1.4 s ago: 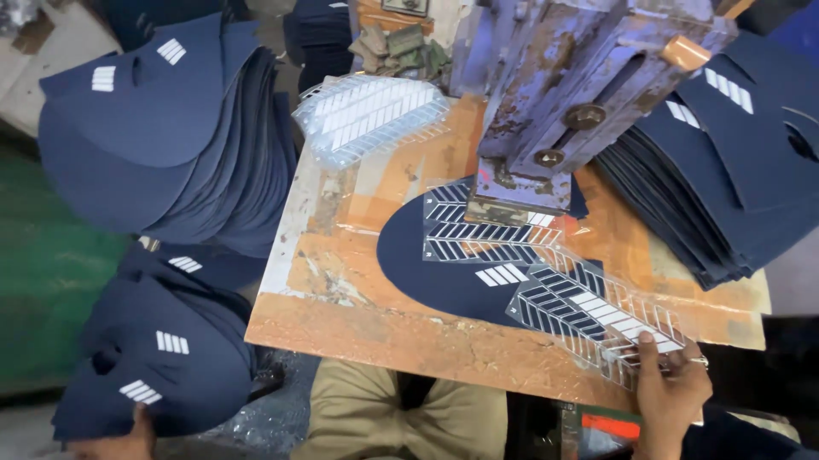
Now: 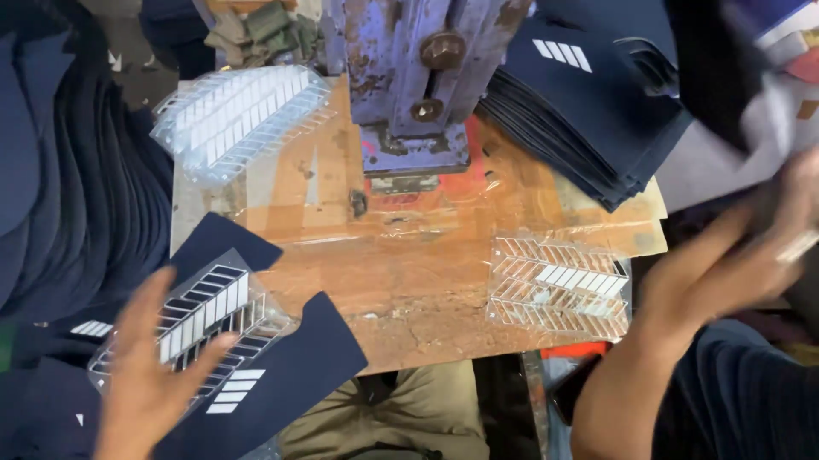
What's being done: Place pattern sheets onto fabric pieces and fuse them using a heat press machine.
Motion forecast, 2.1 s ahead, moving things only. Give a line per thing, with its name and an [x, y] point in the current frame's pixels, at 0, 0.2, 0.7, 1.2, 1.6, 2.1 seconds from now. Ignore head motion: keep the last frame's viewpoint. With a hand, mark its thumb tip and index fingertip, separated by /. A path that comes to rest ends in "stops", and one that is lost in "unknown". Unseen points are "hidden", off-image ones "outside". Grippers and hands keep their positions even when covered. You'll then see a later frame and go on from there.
navy fabric shoe upper with white stripes: [237, 351] [227, 332] stops
navy fabric shoe upper with white stripes: [723, 70] [444, 246] [419, 251] [408, 240] [410, 236] [401, 225]
clear pattern sheet with white chevrons: [559, 286] [559, 286] [559, 286] [559, 286] [619, 292] [388, 251]
left hand: [220, 340]/[158, 276] [291, 247]/[316, 212] [401, 250]/[356, 179] [398, 222]/[368, 182] [373, 253]/[355, 204] [375, 255]/[361, 204]
right hand: [745, 187]/[756, 152] [538, 327]/[500, 286] [445, 251]/[460, 198] [452, 221]/[466, 181] [659, 298]/[665, 308] [450, 231]/[450, 214]

